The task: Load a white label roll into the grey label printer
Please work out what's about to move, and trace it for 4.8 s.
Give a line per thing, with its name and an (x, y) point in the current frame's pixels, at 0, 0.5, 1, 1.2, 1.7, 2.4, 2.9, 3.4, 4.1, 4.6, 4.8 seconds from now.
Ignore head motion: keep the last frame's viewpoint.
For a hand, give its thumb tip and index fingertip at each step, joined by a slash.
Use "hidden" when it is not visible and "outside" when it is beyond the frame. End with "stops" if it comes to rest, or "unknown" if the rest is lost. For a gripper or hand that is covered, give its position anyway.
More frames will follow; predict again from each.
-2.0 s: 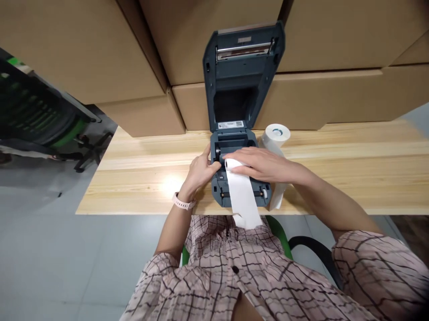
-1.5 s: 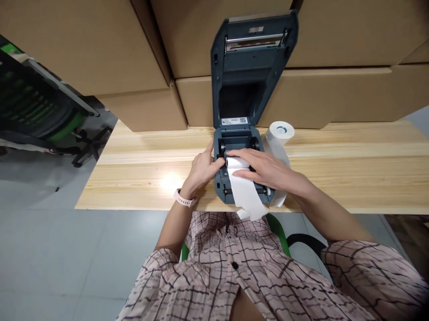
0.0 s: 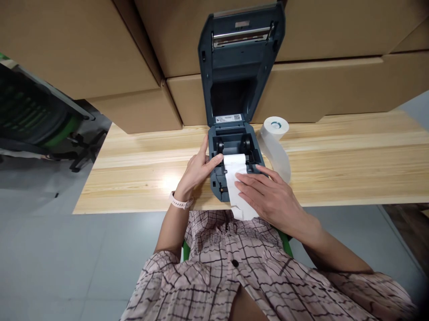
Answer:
grey label printer's hinged lid: (238, 66) (238, 66) (238, 66) (238, 66) (238, 66) (245, 141) (239, 155) (239, 158) (239, 158) (244, 140) (248, 112)
left hand: (223, 155)/(209, 134) (222, 154)/(210, 132) (239, 158)/(241, 160) (238, 159)/(239, 161) (241, 182)/(245, 167) (204, 195)/(200, 170) (228, 173)/(211, 149) (231, 208)/(237, 220) (204, 199)/(217, 209) (208, 180)/(211, 158) (205, 141)/(205, 133)
right hand: (241, 190)/(234, 186) (242, 191)/(234, 186) (243, 192)/(233, 188) (243, 192)/(235, 188) (277, 156)/(271, 143) (311, 152)/(263, 133) (256, 181)/(265, 151) (257, 180)/(266, 152) (242, 185)/(237, 177) (286, 182)/(288, 144) (277, 157)/(295, 102)

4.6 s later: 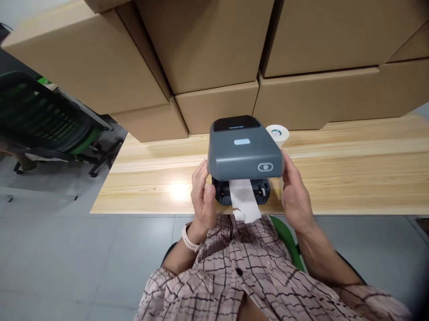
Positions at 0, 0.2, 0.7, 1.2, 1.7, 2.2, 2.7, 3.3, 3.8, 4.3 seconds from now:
grey label printer's hinged lid: (242, 147) (244, 122) (234, 85) stops
small white paper roll with black core: hidden (236, 165) (236, 165) (247, 169) (300, 165) (297, 167) stops
large white label roll: (277, 136) (277, 136) (277, 136) (277, 136) (277, 136) (272, 139) (271, 129) (235, 159) stops
left hand: (209, 183)/(212, 163) (207, 148)/(208, 141) (227, 161)/(219, 138) (219, 166)/(218, 140) (219, 163)/(217, 139) (221, 164)/(214, 136) (220, 165)/(213, 136) (218, 166)/(214, 137) (219, 165)/(215, 138) (220, 163)/(217, 138)
right hand: (282, 186)/(282, 150) (271, 162)/(284, 113) (256, 107)/(259, 88) (248, 173)/(232, 162) (300, 168)/(302, 158) (275, 150)/(269, 131) (252, 134)/(254, 126) (230, 171)/(233, 159) (235, 183)/(221, 169) (237, 211)/(227, 193)

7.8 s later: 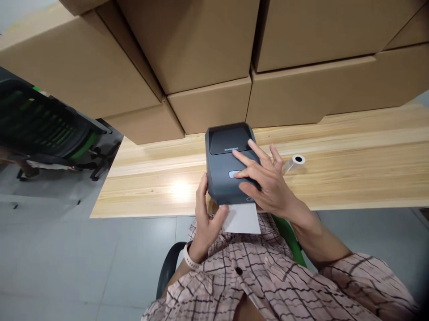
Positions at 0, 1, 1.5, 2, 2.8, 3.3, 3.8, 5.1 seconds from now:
grey label printer's hinged lid: (232, 162) (228, 93) (223, 83) stops
small white paper roll with black core: (296, 162) (296, 162) (296, 162) (296, 162) (296, 162) (292, 163) hidden (225, 165)
large white label roll: (231, 157) (231, 157) (231, 157) (230, 158) (270, 141) stops
left hand: (221, 203)/(203, 179) (205, 145)/(198, 131) (219, 161)/(208, 139) (213, 166)/(204, 139) (212, 166)/(208, 140) (212, 166)/(210, 141) stops
right hand: (238, 185)/(235, 180) (249, 90)/(261, 40) (225, 129)/(221, 97) (227, 169)/(211, 136) (266, 149)/(258, 118) (294, 166)/(283, 151) unknown

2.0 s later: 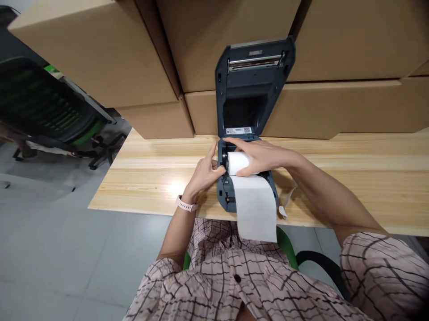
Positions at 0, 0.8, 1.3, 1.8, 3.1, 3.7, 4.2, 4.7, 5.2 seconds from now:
grey label printer's hinged lid: (251, 87) (251, 87) (251, 87) (251, 87) (251, 87) (251, 87) (251, 87) (251, 87) (260, 137)
small white paper roll with black core: (309, 177) (309, 177) (308, 175) hidden (239, 170) (242, 170) stops
large white label roll: (242, 163) (284, 150) stops
left hand: (222, 169)/(215, 140) (221, 168)/(219, 142) (221, 168)/(222, 143) (221, 168)/(223, 144) (222, 167)/(224, 145) (232, 166)/(224, 139) unknown
right hand: (237, 174)/(223, 138) (279, 158)/(272, 126) (305, 179)/(294, 162) unknown

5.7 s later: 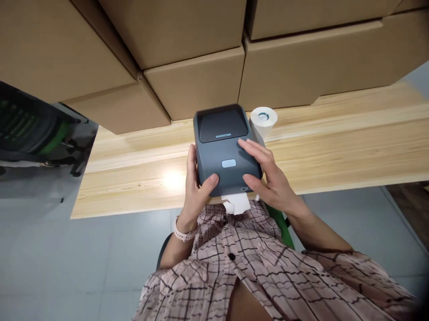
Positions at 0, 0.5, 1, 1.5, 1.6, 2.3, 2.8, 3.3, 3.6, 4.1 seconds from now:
grey label printer's hinged lid: (226, 150) (226, 152) (226, 152) (226, 153) (227, 146) (215, 57) (210, 47) stops
small white paper roll with black core: (224, 152) (224, 152) (224, 152) (224, 152) (224, 152) (224, 152) (221, 153) (296, 165) (282, 144) (281, 144)
left hand: (217, 174)/(194, 144) (205, 200)/(211, 196) (241, 198)/(236, 213) (184, 186)/(192, 180) (179, 174)/(184, 166) (214, 151)/(197, 121) (212, 151)/(197, 123) (205, 152)/(192, 121) stops
right hand: (243, 177)/(240, 145) (245, 173)/(236, 145) (243, 180)/(228, 167) (248, 181)/(235, 155) (267, 182)/(258, 139) (236, 14)/outside (214, 153)/(214, 157) (301, 168)/(293, 156) (282, 150)/(277, 134) (261, 134)/(252, 116)

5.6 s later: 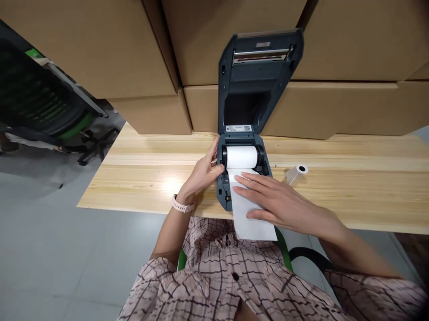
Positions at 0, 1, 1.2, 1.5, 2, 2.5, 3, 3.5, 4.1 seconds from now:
grey label printer's hinged lid: (255, 82) (255, 82) (255, 82) (255, 82) (253, 128) (250, 167) stops
left hand: (223, 167)/(219, 135) (225, 165)/(218, 136) (226, 165)/(216, 136) (249, 224)/(261, 199) (241, 240)/(259, 228) (224, 194)/(211, 166) (237, 191)/(214, 163) (245, 225)/(236, 237) (202, 203)/(210, 203)
right hand: (246, 216)/(233, 191) (237, 216)/(232, 196) (237, 216)/(231, 200) (277, 185)/(268, 183) unknown

